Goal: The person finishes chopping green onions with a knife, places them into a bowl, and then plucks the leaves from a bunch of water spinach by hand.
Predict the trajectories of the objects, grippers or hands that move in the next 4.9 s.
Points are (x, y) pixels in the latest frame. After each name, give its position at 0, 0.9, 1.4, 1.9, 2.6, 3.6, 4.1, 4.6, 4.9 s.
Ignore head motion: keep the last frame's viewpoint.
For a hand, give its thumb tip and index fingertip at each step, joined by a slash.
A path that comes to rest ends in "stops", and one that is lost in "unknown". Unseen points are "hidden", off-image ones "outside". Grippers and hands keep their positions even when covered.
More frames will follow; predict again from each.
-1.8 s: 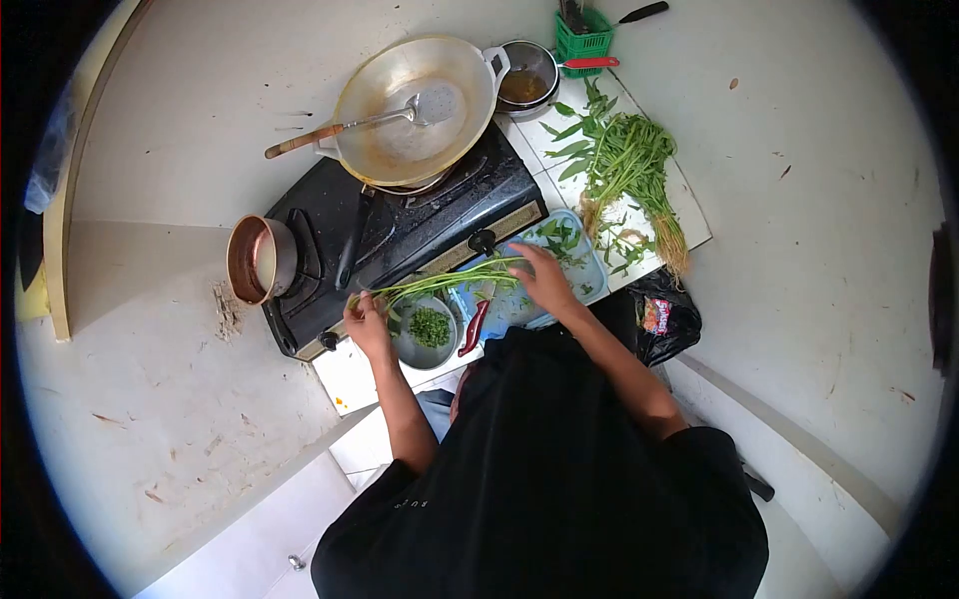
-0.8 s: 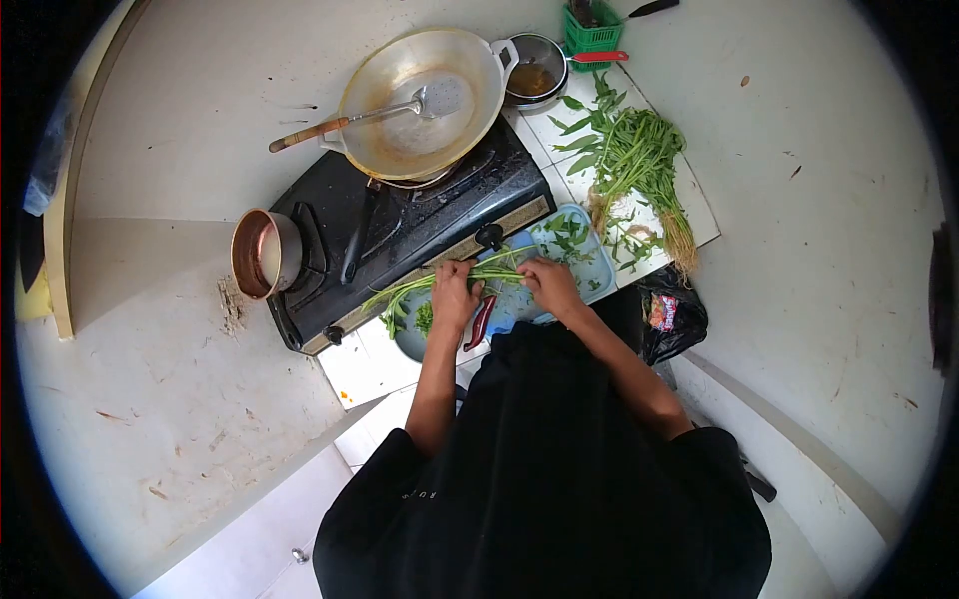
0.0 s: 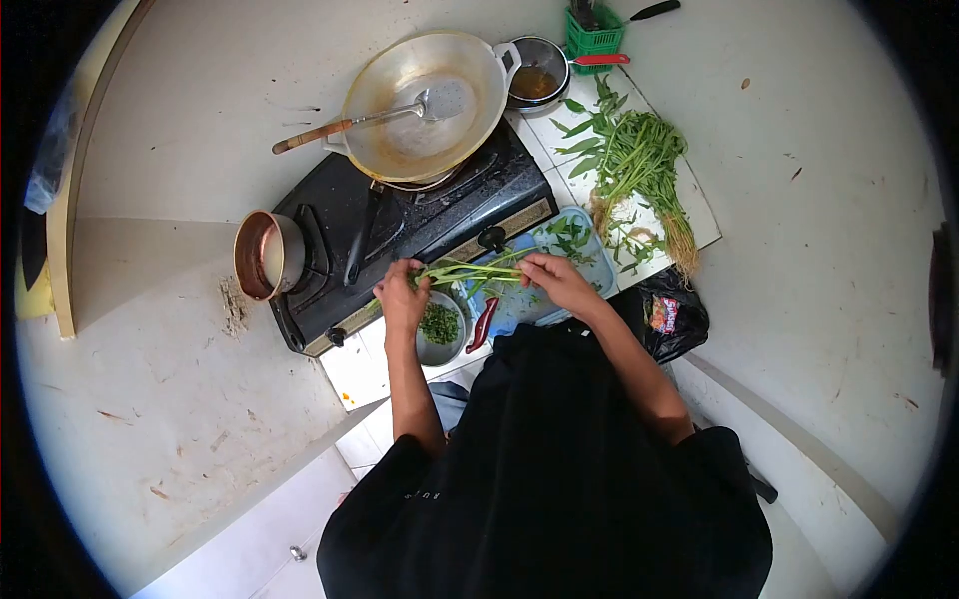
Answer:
handful of water spinach stalks: (462, 273) (474, 263) (503, 270) (568, 238) (580, 253) (577, 248) (567, 249) (559, 241) (559, 244)
left hand: (426, 277)/(417, 264) (422, 246)/(412, 232) (472, 235)/(471, 227) (537, 253)/(513, 221) (572, 280)/(567, 272) (564, 268)/(562, 265) (553, 267)/(551, 266) (546, 255)/(550, 258) (548, 259)/(549, 261)
right hand: (523, 263)/(518, 272) (560, 261)/(553, 275) (568, 292)/(561, 292) (593, 278)/(579, 277) (586, 273)/(583, 260) (583, 275)/(580, 271) (593, 266)/(592, 261) (577, 238)/(583, 223) (567, 249)/(563, 248)

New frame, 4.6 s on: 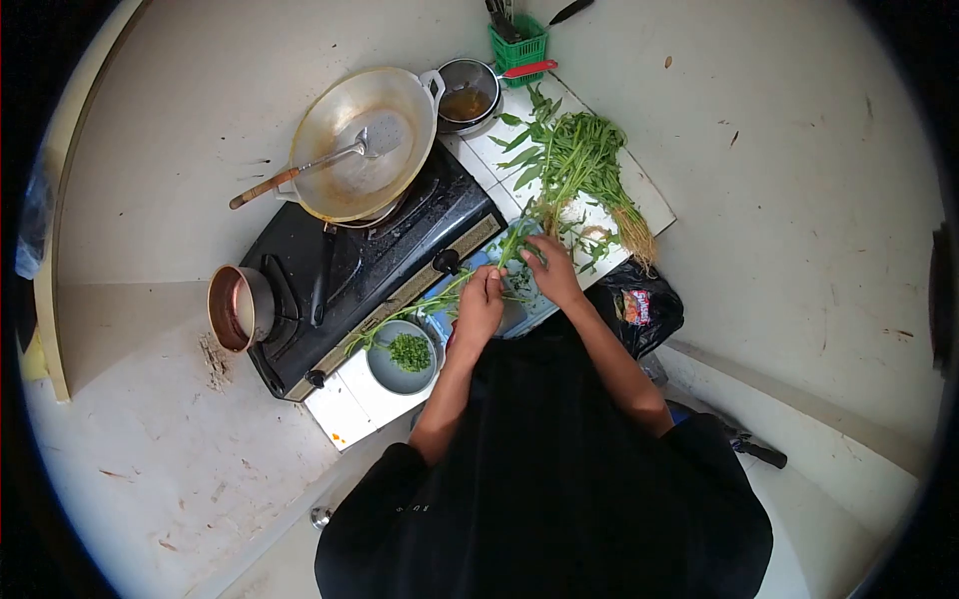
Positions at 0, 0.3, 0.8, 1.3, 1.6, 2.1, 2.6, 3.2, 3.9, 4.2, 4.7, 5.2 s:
handful of water spinach stalks: (508, 253) (508, 256) (510, 259) (505, 262) (505, 264) (488, 251) (505, 252) (501, 257) (491, 241) (497, 244) (496, 247) (486, 240)
left hand: (497, 268)/(502, 270) (499, 272)/(502, 273) (504, 269)/(502, 272) (502, 273)/(499, 271) (504, 275)/(500, 274) (485, 267)/(482, 272) (494, 271)/(494, 275) (482, 267)/(482, 269) (478, 255)/(485, 260) (487, 257)/(496, 264) (485, 259)/(494, 266) (473, 257)/(484, 268)
right hand: (526, 247)/(530, 231) (516, 259)/(514, 259) (520, 259)/(520, 263) (520, 276)/(516, 270) (521, 277)/(520, 272) (528, 250)/(531, 237) (527, 235)/(525, 236) (517, 264)/(515, 253) (546, 244)/(544, 236) (523, 247)/(525, 226) (519, 248)/(514, 242) (526, 248)/(527, 232)

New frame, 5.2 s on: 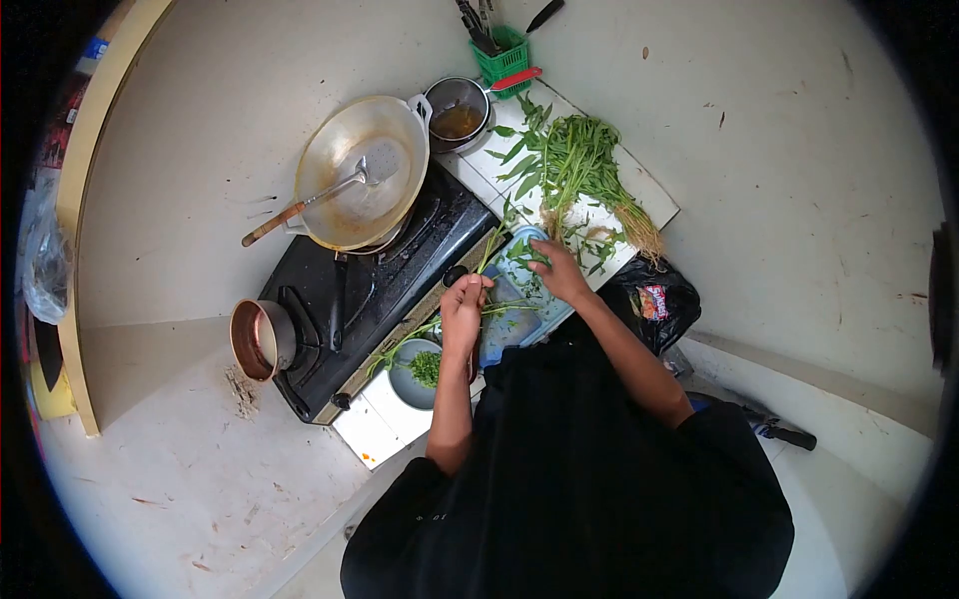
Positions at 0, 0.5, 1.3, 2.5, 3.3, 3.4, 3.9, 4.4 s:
left hand: (477, 272)/(490, 281) (484, 283)/(497, 294) (502, 268)/(503, 269) (481, 273)/(484, 278) stops
right hand: (532, 256)/(531, 240) (523, 239)/(515, 242) (517, 263)/(517, 266) (539, 258)/(539, 251) (514, 256)/(524, 235) (515, 255)/(526, 237) (523, 253)/(535, 230) (514, 259)/(517, 249)

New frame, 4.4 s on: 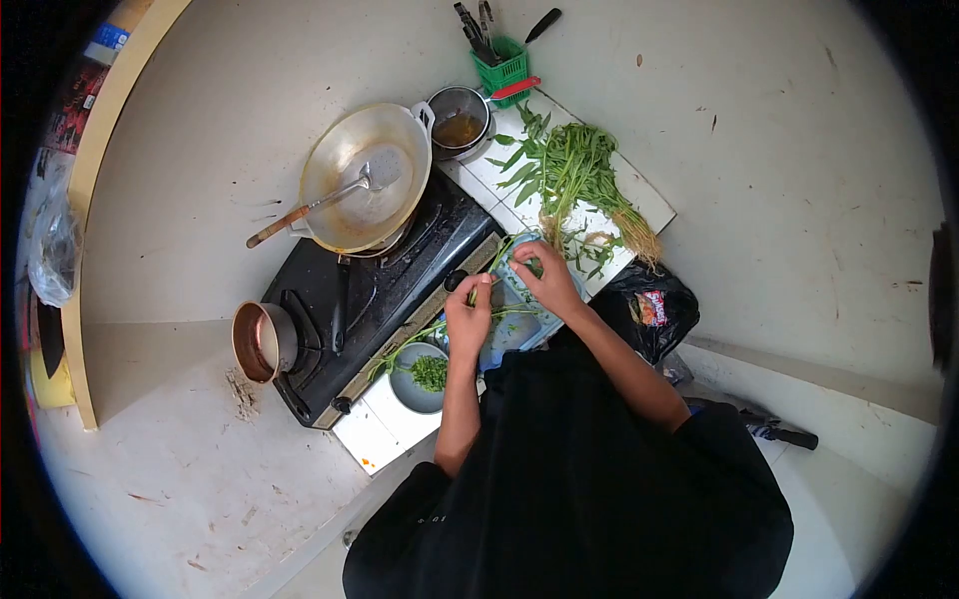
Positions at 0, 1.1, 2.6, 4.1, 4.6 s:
handful of water spinach stalks: (496, 258) (476, 258) (487, 270) (478, 262) (495, 274)
left hand: (487, 273)/(492, 276) (462, 273)/(470, 273) (479, 275)/(478, 276) (456, 270)/(466, 273) (483, 280)/(491, 283)
right hand: (514, 261)/(517, 251) (536, 264)/(536, 258) (554, 251)/(555, 248) (536, 258)/(541, 254) (538, 252)/(542, 252)

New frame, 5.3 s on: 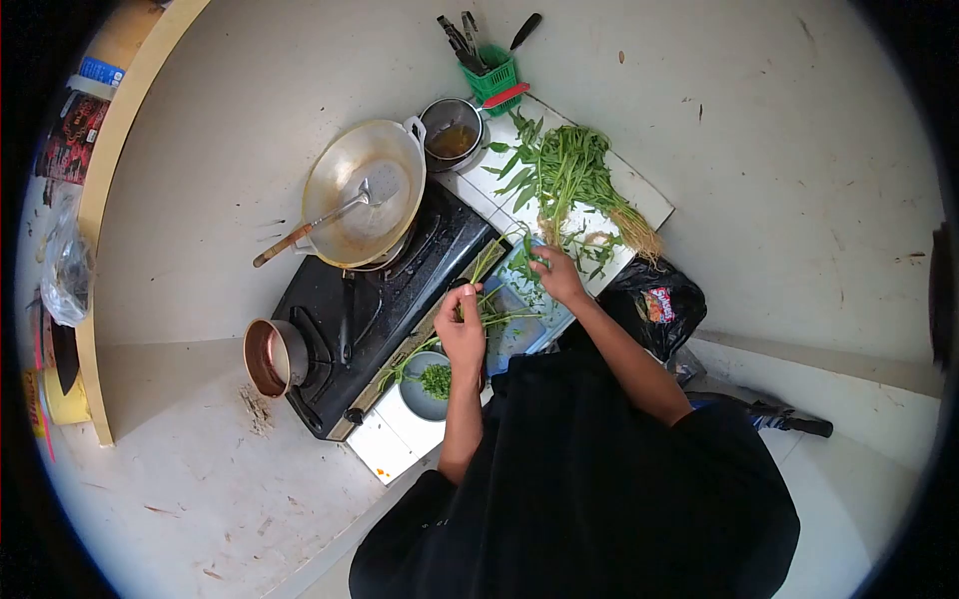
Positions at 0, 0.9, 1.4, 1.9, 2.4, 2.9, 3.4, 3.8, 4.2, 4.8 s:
handful of water spinach stalks: (484, 262) (489, 269) (476, 261) (477, 264) (474, 266) (442, 262) (431, 285) (423, 296) (420, 303) (377, 291)
left hand: (469, 285)/(477, 287) (470, 287)/(479, 288) (455, 285)/(465, 283) (460, 287)/(470, 287) (456, 286)/(466, 287) (423, 297)/(433, 297) (413, 305)/(415, 303) (406, 317)/(405, 317) (406, 319)/(405, 319) (369, 321)/(374, 320)
right hand: (531, 258)/(532, 246) (537, 240)/(531, 242) (552, 242)/(551, 235) (528, 255)/(531, 227) (528, 245)/(528, 241) (540, 247)/(539, 243) (525, 274)/(520, 269) (537, 281)/(521, 276) (524, 317)/(521, 297) (496, 321)/(487, 317)

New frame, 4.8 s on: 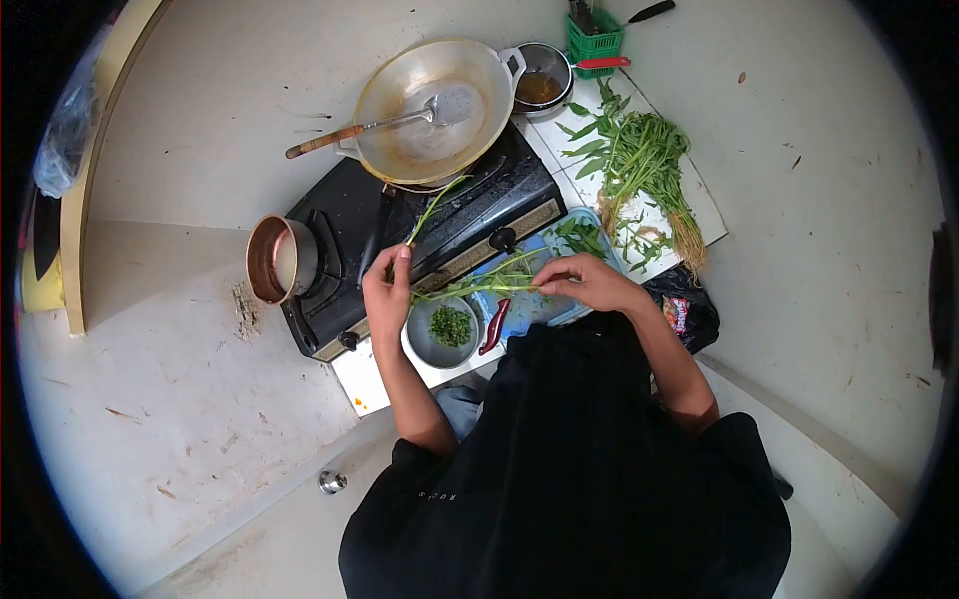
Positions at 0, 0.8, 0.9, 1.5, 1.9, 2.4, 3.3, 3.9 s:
handful of water spinach stalks: (424, 217) (529, 262) (536, 249) (574, 242) (600, 239) (604, 243) (613, 230) (637, 211)
left hand: (407, 248)/(411, 248) (486, 242)/(517, 257) (495, 235)/(522, 255) (558, 213)/(547, 200) (602, 263)/(598, 251) (605, 256)/(604, 252) (605, 228)/(609, 222) (650, 222)/(647, 229)
right hand: (546, 287)/(538, 279) (583, 278)/(570, 277) (594, 262)/(578, 255) (608, 263)/(599, 267) (622, 268)/(607, 278) (632, 265)/(614, 276) (642, 258)/(625, 271) (634, 261)/(620, 269)

